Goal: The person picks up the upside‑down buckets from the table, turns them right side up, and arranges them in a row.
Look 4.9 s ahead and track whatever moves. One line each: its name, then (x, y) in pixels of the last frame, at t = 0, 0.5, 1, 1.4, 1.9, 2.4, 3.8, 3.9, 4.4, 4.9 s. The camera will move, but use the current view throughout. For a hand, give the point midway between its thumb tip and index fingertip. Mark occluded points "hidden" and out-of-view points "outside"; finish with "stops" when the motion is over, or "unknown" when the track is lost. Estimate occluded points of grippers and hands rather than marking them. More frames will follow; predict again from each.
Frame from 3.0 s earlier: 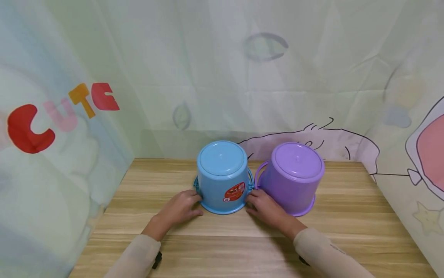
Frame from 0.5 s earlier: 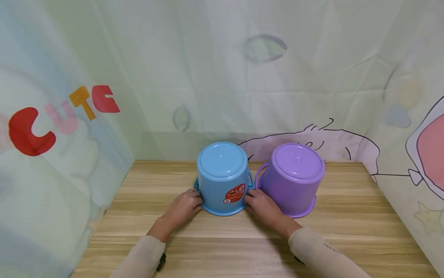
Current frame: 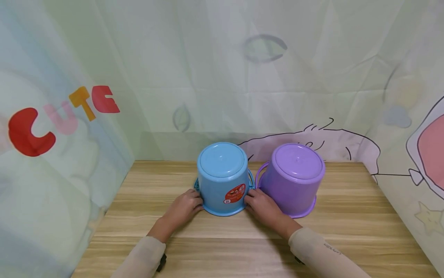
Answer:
left hand: (196, 206) (197, 206) (197, 206) (196, 206) (196, 207) (195, 207) (192, 206) (192, 206) (191, 207) (186, 203)

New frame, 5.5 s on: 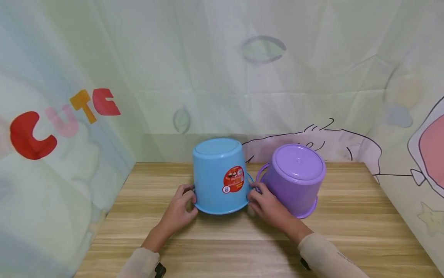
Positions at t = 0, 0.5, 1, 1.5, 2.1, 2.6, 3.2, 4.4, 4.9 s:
blue plastic bucket: (220, 176) (220, 175) (221, 172) (222, 167) (222, 159) (220, 152) (225, 147) (225, 146) (226, 150)
left hand: (187, 204) (187, 203) (186, 200) (186, 195) (186, 192) (183, 185) (186, 179) (178, 163) (179, 161)
right hand: (240, 201) (240, 200) (241, 196) (242, 191) (247, 183) (246, 179) (253, 173) (258, 163) (259, 159)

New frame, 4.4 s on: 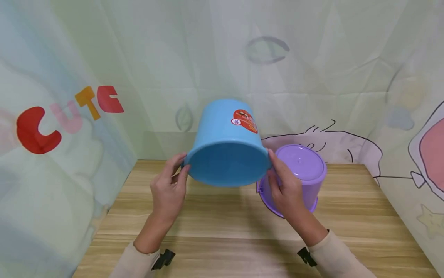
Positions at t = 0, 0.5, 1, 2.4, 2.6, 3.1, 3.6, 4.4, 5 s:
blue plastic bucket: (228, 144) (228, 149) (229, 154) (228, 165) (229, 166) (228, 167) (226, 170) (225, 171) (225, 174)
left hand: (181, 160) (182, 159) (183, 155) (186, 154) stops
right hand: (260, 162) (261, 158) (260, 152) (254, 151) (253, 151) (252, 151) (248, 151) (245, 148) (244, 151)

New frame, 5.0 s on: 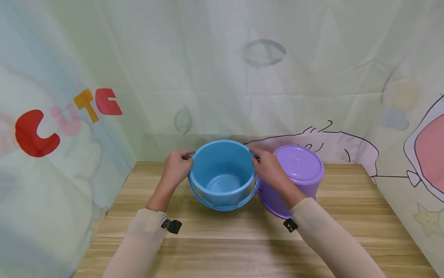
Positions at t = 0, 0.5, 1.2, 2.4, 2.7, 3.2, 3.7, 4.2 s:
left hand: (187, 155) (187, 155) (186, 161) (187, 168) (187, 166) (187, 163) (186, 161) (185, 159)
right hand: (242, 152) (242, 152) (244, 163) (243, 167) (241, 164) (241, 162) stops

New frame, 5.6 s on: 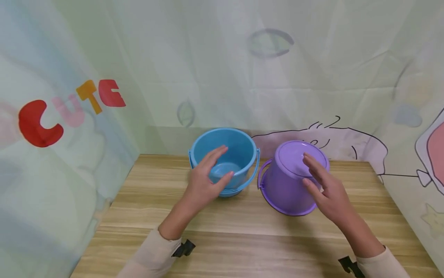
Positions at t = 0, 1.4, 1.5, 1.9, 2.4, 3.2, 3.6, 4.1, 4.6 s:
left hand: (223, 161) (263, 201) (264, 202) (264, 204) (261, 203) (258, 198) stops
right hand: (294, 169) (323, 193) (322, 195) (317, 200) (313, 202) (309, 200) stops

